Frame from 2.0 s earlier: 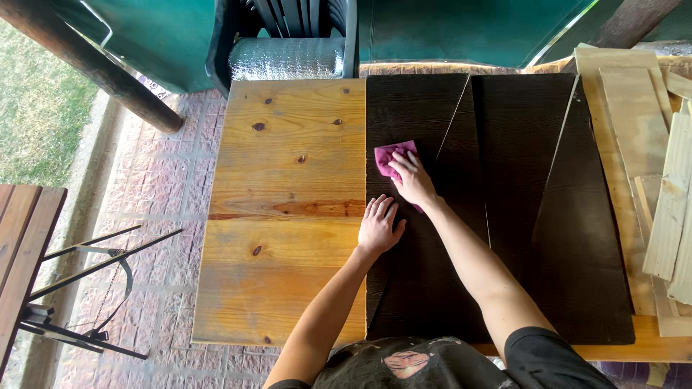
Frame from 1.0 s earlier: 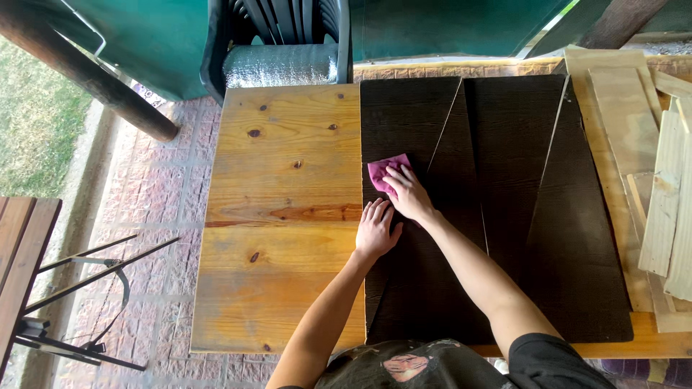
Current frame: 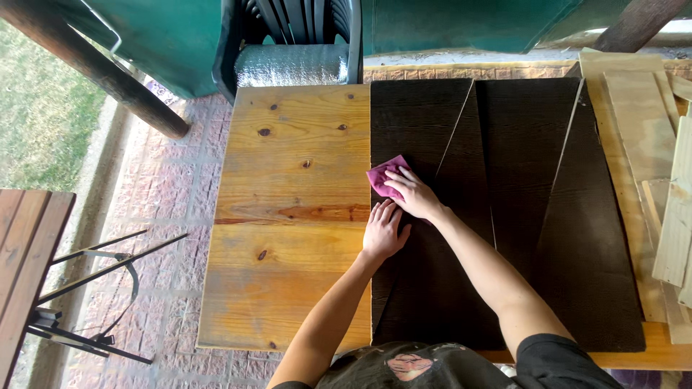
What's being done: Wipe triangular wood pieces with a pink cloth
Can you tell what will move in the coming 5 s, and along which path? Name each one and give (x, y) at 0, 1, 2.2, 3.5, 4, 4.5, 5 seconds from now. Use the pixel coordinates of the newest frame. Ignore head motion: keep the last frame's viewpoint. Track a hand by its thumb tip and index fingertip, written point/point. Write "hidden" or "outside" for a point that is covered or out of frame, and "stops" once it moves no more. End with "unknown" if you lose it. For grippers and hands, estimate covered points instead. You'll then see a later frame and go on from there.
pink cloth: (389, 177) (400, 174) (392, 165) (400, 177) (389, 168) (414, 168) (415, 177)
right hand: (391, 197)/(383, 183) (403, 191)/(395, 180) (389, 184)/(383, 170) (402, 195)/(394, 182) (389, 187)/(382, 173) (408, 182)/(404, 168) (405, 192)/(405, 173)

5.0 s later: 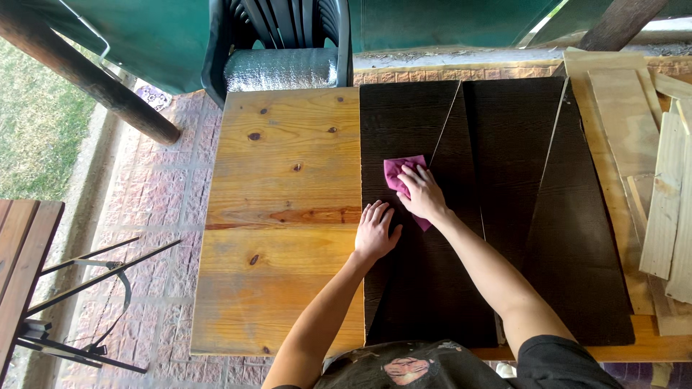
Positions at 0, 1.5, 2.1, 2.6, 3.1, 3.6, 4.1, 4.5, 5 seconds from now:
pink cloth: (407, 177) (406, 167) (394, 159) (410, 150) (408, 154) (391, 160) (400, 148) (397, 155) (383, 150)
left hand: (401, 225)/(393, 209) (401, 199)/(389, 177) (401, 198)/(390, 176) (402, 195)/(391, 176) (401, 198)/(389, 179) (400, 202)/(389, 180) (399, 189)/(391, 181) (397, 188)/(392, 174) (395, 184)/(389, 172)
right hand: (397, 193)/(397, 174) (397, 182)/(397, 164) (389, 175)/(385, 159) (402, 165)/(400, 148) (401, 172)/(400, 155) (391, 179)/(385, 163) (395, 167)/(392, 151) (396, 175)/(390, 159) (385, 168)/(375, 154)

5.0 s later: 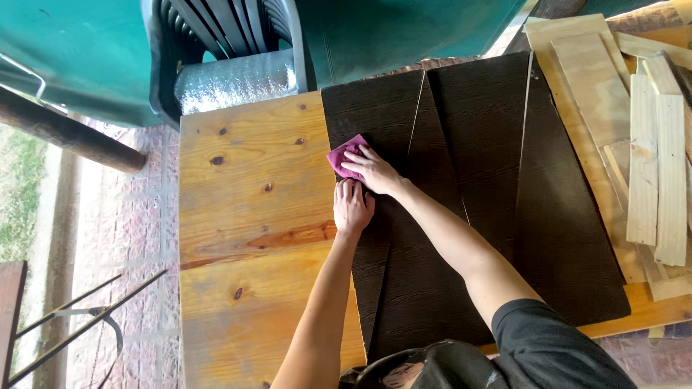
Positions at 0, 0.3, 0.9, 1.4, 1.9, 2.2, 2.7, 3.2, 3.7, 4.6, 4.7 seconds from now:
pink cloth: (350, 158) (362, 155) (357, 153) (354, 140) (374, 136) (373, 151) (386, 143) (391, 143) (387, 159) (392, 140) (390, 134)
right hand: (355, 176)/(343, 164) (366, 174)/(354, 160) (359, 171)/(348, 158) (352, 159)/(341, 144) (369, 151)/(361, 134) (371, 167)/(360, 153) (374, 156)/(371, 138) (381, 155)/(378, 138) (379, 172)/(376, 155) (383, 149)/(378, 134) (380, 145)/(376, 130)

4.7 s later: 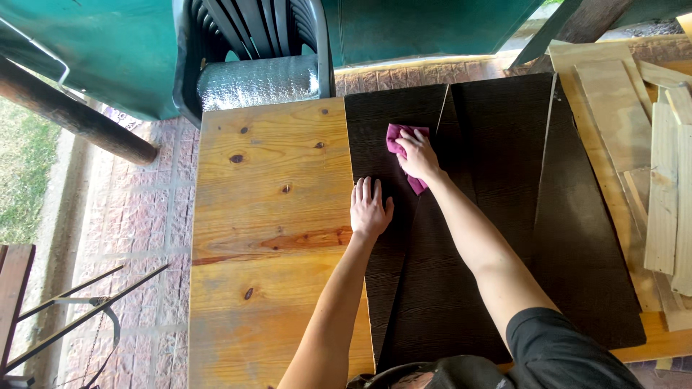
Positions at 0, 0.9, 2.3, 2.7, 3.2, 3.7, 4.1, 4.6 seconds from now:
pink cloth: (408, 145) (391, 138) (385, 160) (404, 143) (392, 158) (392, 146) (407, 155) (399, 144)
right hand: (397, 155)/(394, 139) (383, 149)/(378, 134) (378, 174)/(372, 157) (391, 154)/(391, 137) (385, 173)/(379, 155) (384, 158)/(379, 140) (397, 168)/(396, 149) (388, 157)/(387, 139)

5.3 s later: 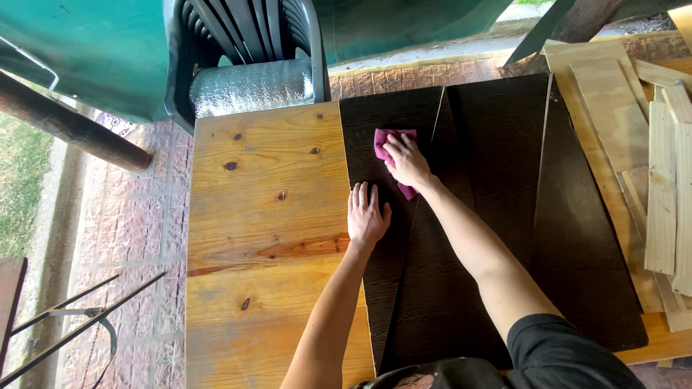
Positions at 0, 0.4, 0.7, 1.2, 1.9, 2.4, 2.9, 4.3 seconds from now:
left hand: (388, 204)/(375, 186) (388, 204)/(375, 187) (388, 204)/(375, 187) (387, 205)/(375, 187) (387, 205)/(375, 187) (385, 204)/(373, 186) (385, 205)/(370, 188) (390, 187)/(376, 169)

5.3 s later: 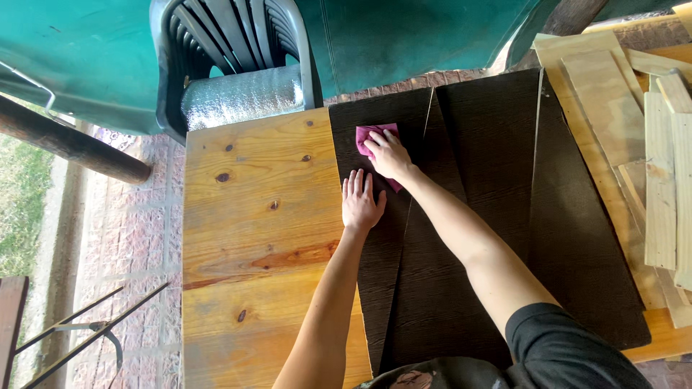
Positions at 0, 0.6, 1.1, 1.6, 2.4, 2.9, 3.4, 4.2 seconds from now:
pink cloth: (377, 143) (372, 147) (358, 150) (355, 142) (359, 135) (364, 137) (357, 139) (354, 131)
left hand: (384, 191)/(370, 174) (386, 191)/(372, 173) (385, 190)/(371, 174) (385, 191)/(372, 174) (386, 189)/(373, 172) (385, 189)/(372, 172) (386, 193)/(372, 174) (373, 179)/(359, 164)
right hand: (370, 157)/(363, 141) (369, 160)/(361, 147) (359, 164)/(350, 155) (353, 157)/(344, 145) (354, 150)/(347, 135) (358, 151)/(352, 136) (351, 154)/(345, 140) (348, 146)/(343, 132)

